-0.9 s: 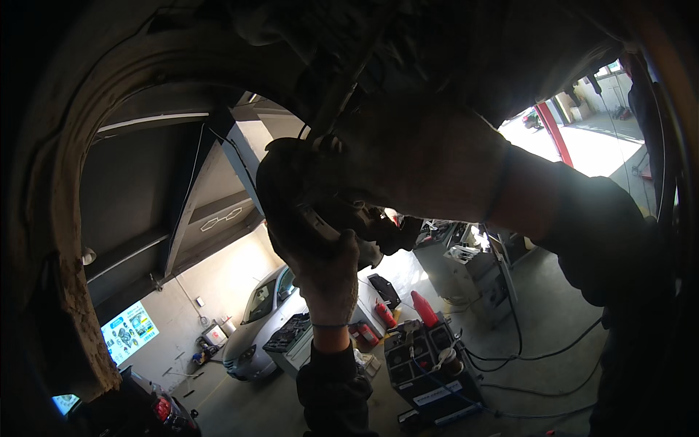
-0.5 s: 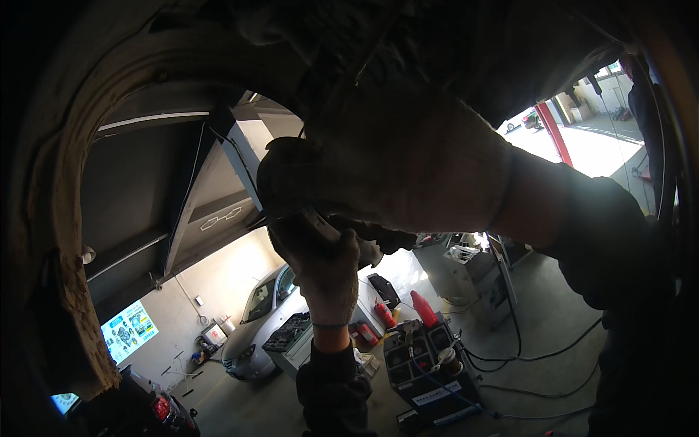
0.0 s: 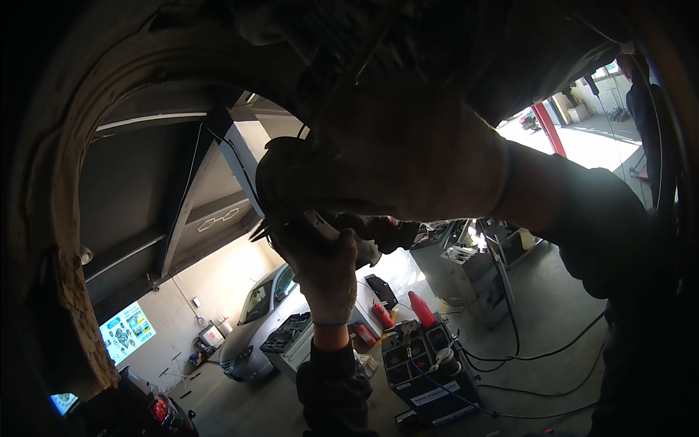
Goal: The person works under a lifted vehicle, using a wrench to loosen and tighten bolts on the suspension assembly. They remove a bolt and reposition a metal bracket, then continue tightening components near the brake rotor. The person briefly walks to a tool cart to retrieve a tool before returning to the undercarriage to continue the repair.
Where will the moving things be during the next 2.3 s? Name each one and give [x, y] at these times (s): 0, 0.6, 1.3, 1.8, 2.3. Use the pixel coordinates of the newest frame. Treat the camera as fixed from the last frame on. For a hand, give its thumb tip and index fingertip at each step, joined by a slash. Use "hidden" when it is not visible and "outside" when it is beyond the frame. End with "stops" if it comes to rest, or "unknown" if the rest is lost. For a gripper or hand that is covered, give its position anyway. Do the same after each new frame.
dark needle-nose pliers: [275, 220] [275, 214] [277, 215] [259, 217] hidden
right hand: [334, 188]/[302, 169] [346, 184]/[317, 166] [334, 190]/[314, 166] [334, 192]/[305, 168] [349, 183]/[326, 161]

